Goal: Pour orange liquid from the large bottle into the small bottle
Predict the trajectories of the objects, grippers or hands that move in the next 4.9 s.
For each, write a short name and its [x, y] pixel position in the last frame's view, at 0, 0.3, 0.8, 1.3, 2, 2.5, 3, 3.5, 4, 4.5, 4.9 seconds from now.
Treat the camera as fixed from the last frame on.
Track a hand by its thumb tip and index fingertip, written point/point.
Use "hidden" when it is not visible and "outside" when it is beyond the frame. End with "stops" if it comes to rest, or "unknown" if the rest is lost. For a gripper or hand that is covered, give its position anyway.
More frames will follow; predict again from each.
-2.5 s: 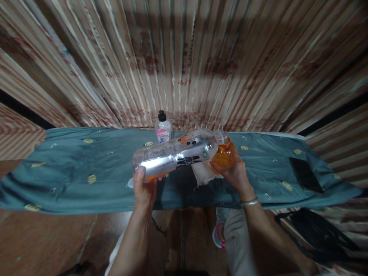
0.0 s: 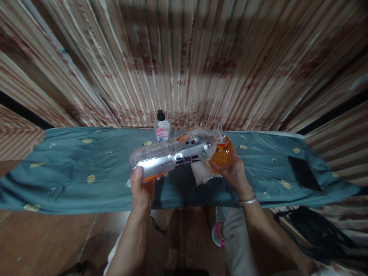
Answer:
left hand: [139, 165]/[147, 151] [140, 165]/[148, 155] [140, 164]/[148, 153] [142, 164]/[149, 150] [143, 163]/[153, 156] [142, 161]/[153, 154] [142, 161]/[152, 155] [143, 160]/[153, 155] [144, 159]/[152, 154] [145, 158]/[153, 153] [145, 157]/[153, 150]

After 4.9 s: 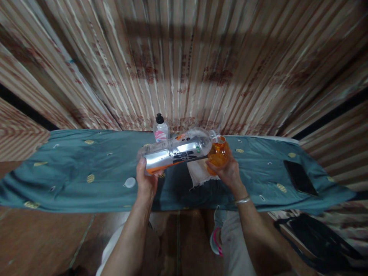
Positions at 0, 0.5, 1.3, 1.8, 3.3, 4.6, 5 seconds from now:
left hand: [143, 156]/[151, 151] [145, 157]/[154, 154] [143, 160]/[151, 157] stops

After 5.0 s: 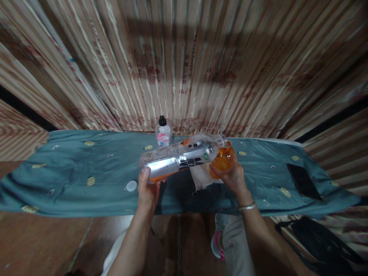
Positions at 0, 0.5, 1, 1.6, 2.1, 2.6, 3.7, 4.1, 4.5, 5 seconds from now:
left hand: [148, 166]/[155, 162] [149, 165]/[156, 159] [149, 166]/[156, 163] [148, 166]/[154, 159] [148, 166]/[156, 163] [148, 166]/[156, 161] [148, 166]/[152, 154] stops

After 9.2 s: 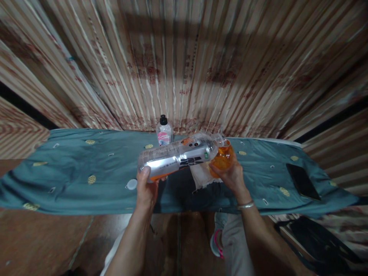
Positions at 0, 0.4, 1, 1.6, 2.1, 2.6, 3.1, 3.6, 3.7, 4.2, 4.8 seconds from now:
large clear bottle with silver and orange label: [179, 157] [179, 157] [178, 157] [177, 157] [176, 157] [176, 158] [174, 158] [172, 159] [171, 159] [168, 159] [166, 160]
left hand: [148, 165]/[152, 155] [148, 164]/[152, 153] [148, 165]/[151, 153] [146, 165]/[150, 153] [146, 166]/[148, 152] [145, 166]/[148, 151] [142, 166]/[146, 153] [140, 167]/[145, 154] [139, 167]/[144, 153] [136, 168]/[142, 154] [133, 169]/[137, 154]
right hand: [210, 164]/[226, 147] [210, 163]/[226, 147] [210, 163]/[225, 146] [210, 164]/[225, 147] [209, 164]/[225, 145] [209, 164]/[224, 145] [208, 164]/[223, 147] [207, 164]/[223, 147] [206, 164]/[222, 147] [206, 164]/[220, 147] [205, 165]/[218, 146]

